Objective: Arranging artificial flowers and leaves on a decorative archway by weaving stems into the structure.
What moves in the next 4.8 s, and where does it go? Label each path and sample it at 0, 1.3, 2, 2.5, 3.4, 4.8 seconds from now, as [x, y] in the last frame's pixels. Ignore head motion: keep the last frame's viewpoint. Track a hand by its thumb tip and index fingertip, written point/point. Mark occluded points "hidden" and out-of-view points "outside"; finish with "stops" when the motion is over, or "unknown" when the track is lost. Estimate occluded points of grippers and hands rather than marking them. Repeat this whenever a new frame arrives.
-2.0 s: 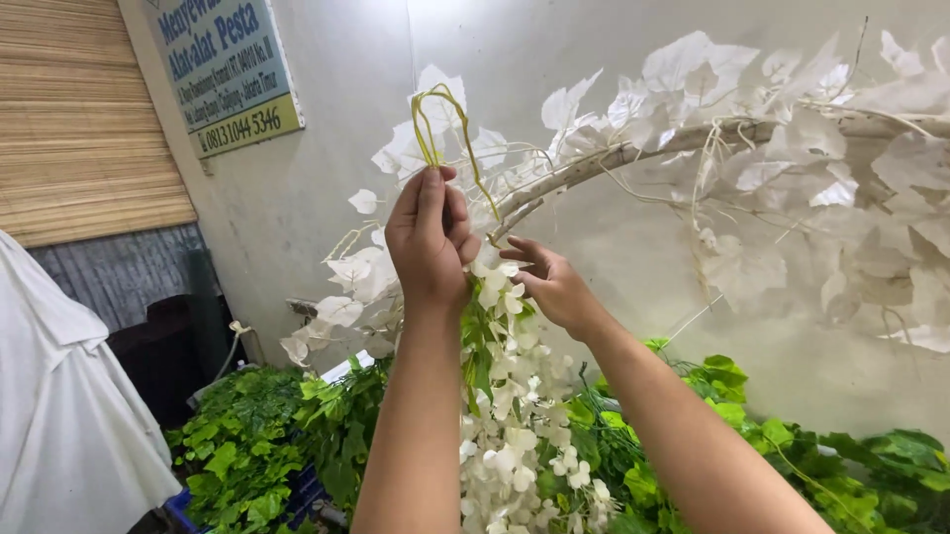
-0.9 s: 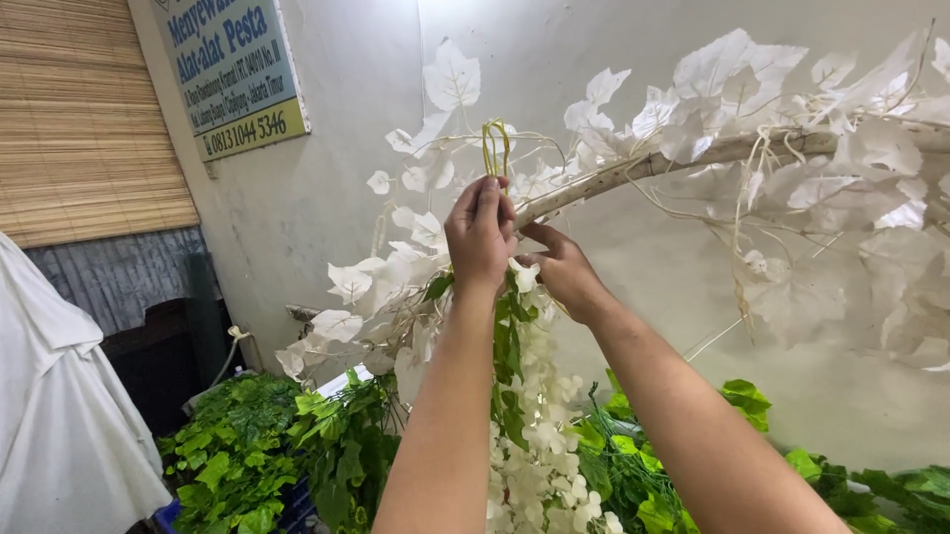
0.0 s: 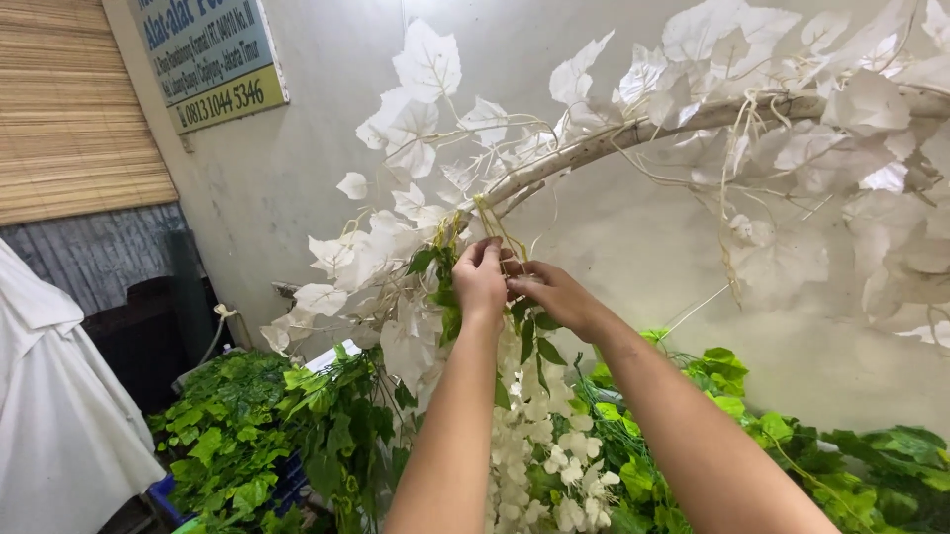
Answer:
white wisteria garland with green leaves: [531, 383] [544, 388] [551, 392] [532, 403] [459, 426] [469, 411]
left hand: [494, 242]/[500, 242] [518, 287]/[516, 286] [504, 319]/[497, 314] [505, 357]/[470, 353] [411, 394]/[421, 378] [448, 327]/[419, 343]
right hand: [501, 283]/[504, 273] [561, 312]/[568, 325] [563, 320]/[564, 322] [509, 408]/[541, 376] [464, 418]/[473, 426] [479, 350]/[481, 372]

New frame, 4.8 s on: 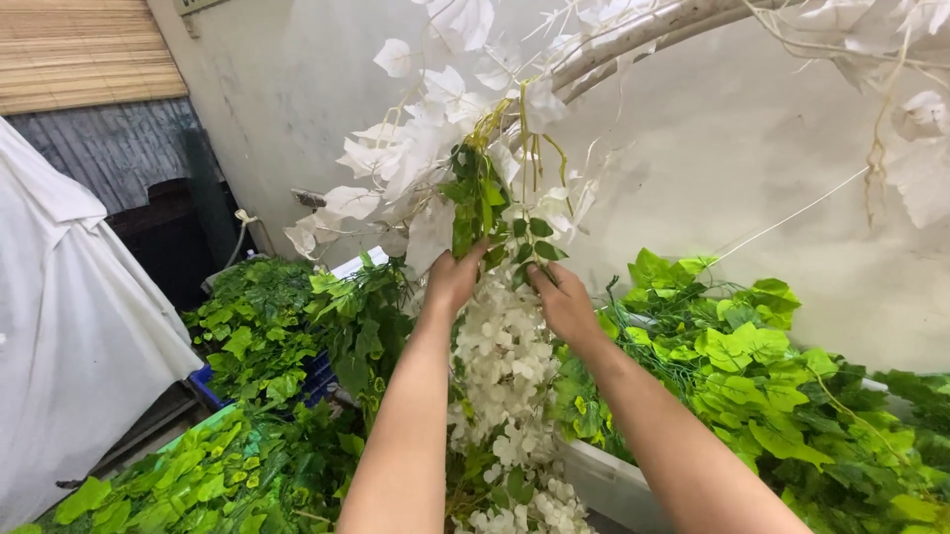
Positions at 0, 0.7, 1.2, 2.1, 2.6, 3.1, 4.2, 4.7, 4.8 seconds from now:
white wisteria garland with green leaves: [508, 326] [532, 316] [511, 325] [516, 327] [517, 324] [528, 314] [545, 314] [520, 312] [516, 315]
left hand: [490, 236]/[453, 253] [519, 223]/[518, 235] [464, 279]/[483, 267] [441, 313]/[419, 331] [504, 332]/[490, 328] [519, 318]/[498, 303] [520, 284]/[505, 272] [496, 250]/[481, 249] [486, 255]/[477, 250]
right hand: [523, 263]/[522, 287] [547, 264]/[546, 249] [509, 274]/[528, 276] [538, 301]/[547, 297] [506, 330]/[527, 294] [517, 328]/[538, 305] [642, 266]/[628, 254] [514, 261]/[515, 260] [502, 256]/[505, 253]

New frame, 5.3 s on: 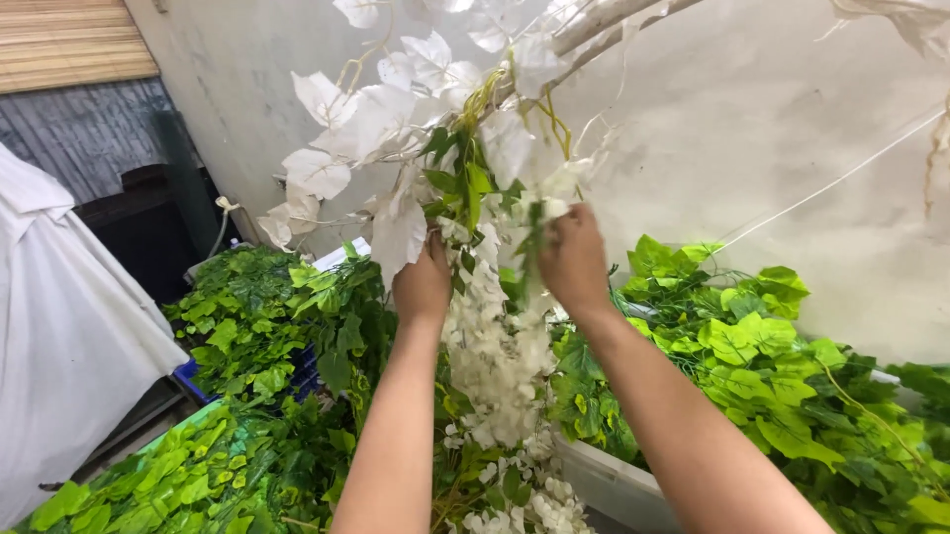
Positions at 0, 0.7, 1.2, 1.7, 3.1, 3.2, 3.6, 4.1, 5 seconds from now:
white wisteria garland with green leaves: [502, 304] [498, 310] [509, 315] [508, 318] [501, 331] stops
left hand: [436, 239]/[427, 227] [464, 271]/[463, 260] [445, 297]/[446, 288] [459, 312]/[456, 307] [469, 471]/[474, 472] [463, 487]/[469, 486] outside outside outside
right hand: [544, 231]/[546, 233] [532, 261]/[527, 244] [552, 299]/[546, 289] [555, 314]/[551, 305] [481, 485]/[482, 483] [475, 503]/[476, 499] outside outside outside

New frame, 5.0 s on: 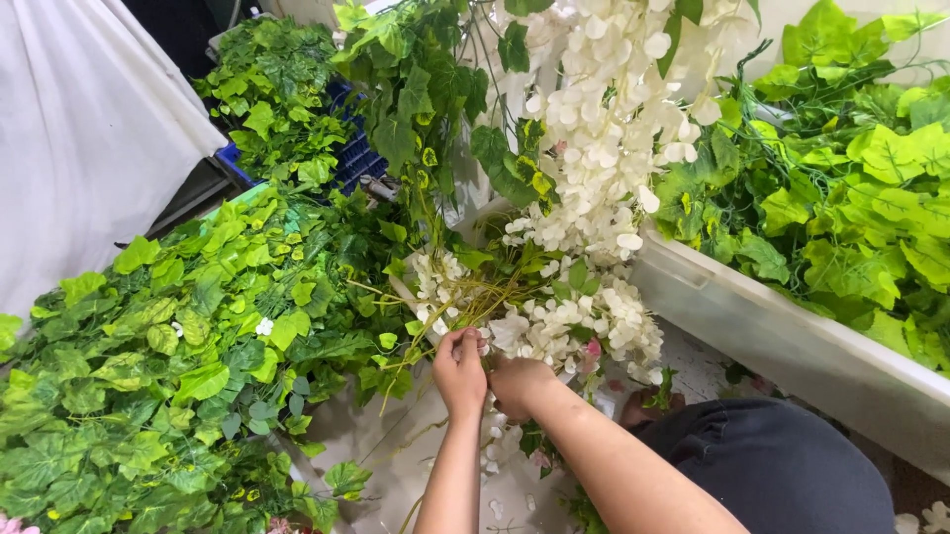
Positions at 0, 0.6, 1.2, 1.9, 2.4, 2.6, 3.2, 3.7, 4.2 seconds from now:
white wisteria sprig with long stem: hidden hidden hidden hidden hidden hidden [519, 275] [548, 289] [828, 261]
left hand: [469, 333]/[473, 330] [494, 328]/[503, 331] [448, 310]/[459, 317] [451, 312]/[460, 320] [470, 314]/[465, 321] [472, 291]/[455, 290] [456, 278]/[459, 274] [573, 297]/[561, 275] [843, 281]/[830, 271]
right hand: [496, 405]/[500, 389] [516, 325]/[519, 309] [501, 311]/[503, 293] [486, 313]/[488, 303] [482, 339]/[488, 307] [484, 355]/[486, 307] [514, 281]/[521, 277] [544, 289]/[544, 292] [877, 243]/[853, 253]

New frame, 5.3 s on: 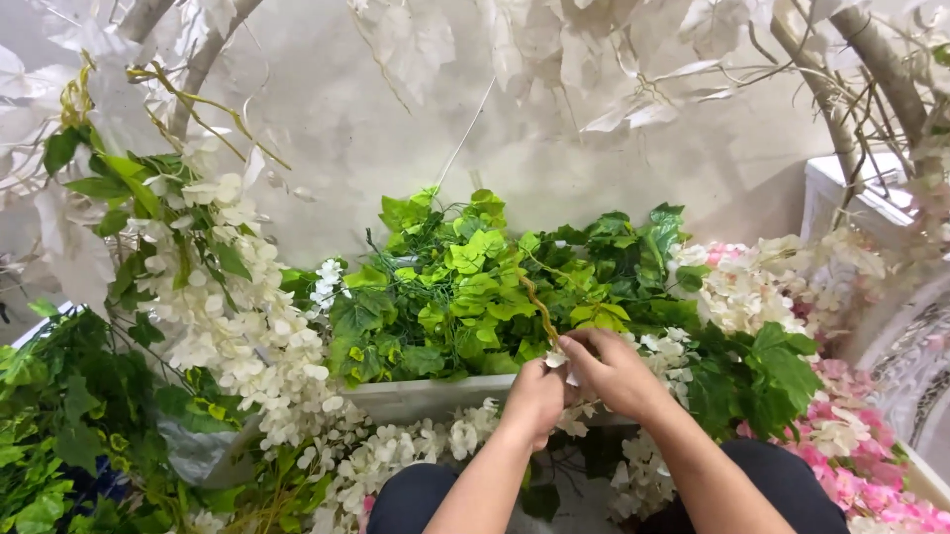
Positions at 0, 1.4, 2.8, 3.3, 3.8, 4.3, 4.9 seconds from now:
white wisteria sprig with long stem: [564, 371] [610, 362] [552, 350] [551, 348] [552, 351] [563, 350] [564, 349]
left hand: [566, 357]/[577, 373] [602, 387]/[610, 392] [544, 335]/[542, 326] [541, 334]/[541, 327] [550, 342]/[554, 338] [566, 374]/[565, 355] [559, 360]/[565, 362]
right hand: [559, 341]/[561, 341] [606, 312]/[603, 328] [569, 380]/[557, 356] [573, 343]/[561, 347] [562, 359]/[563, 369] [568, 356]/[573, 374] [577, 358]/[583, 342]

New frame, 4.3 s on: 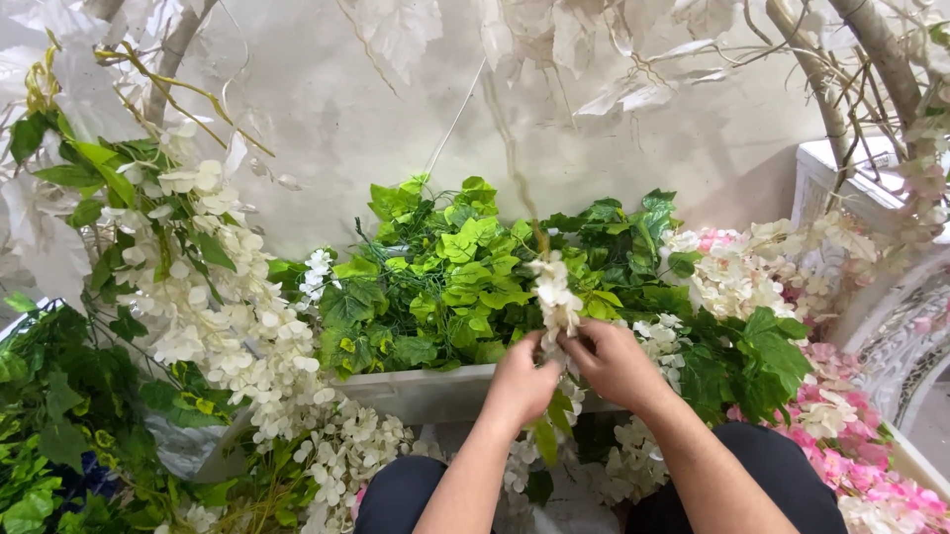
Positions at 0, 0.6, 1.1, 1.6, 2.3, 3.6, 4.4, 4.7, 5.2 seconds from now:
white wisteria sprig with long stem: [558, 338] [559, 338] [556, 343] [551, 339] [557, 350] [525, 348] [573, 354] [548, 370] [562, 369]
left hand: [562, 362]/[561, 344] [555, 349]/[560, 350] [554, 343]/[559, 348] [554, 333]/[553, 337] [545, 412]/[533, 415] [510, 316]/[528, 312] [563, 401]/[555, 383] [494, 324]/[509, 319] [572, 364]/[570, 356]
right hand: [563, 344]/[569, 362] [572, 347]/[578, 330] [556, 399]/[588, 416] [542, 387]/[550, 392] [564, 344]/[561, 357] [560, 417]/[559, 421] [575, 343]/[566, 337] [562, 393]/[547, 379] [567, 328]/[560, 335]

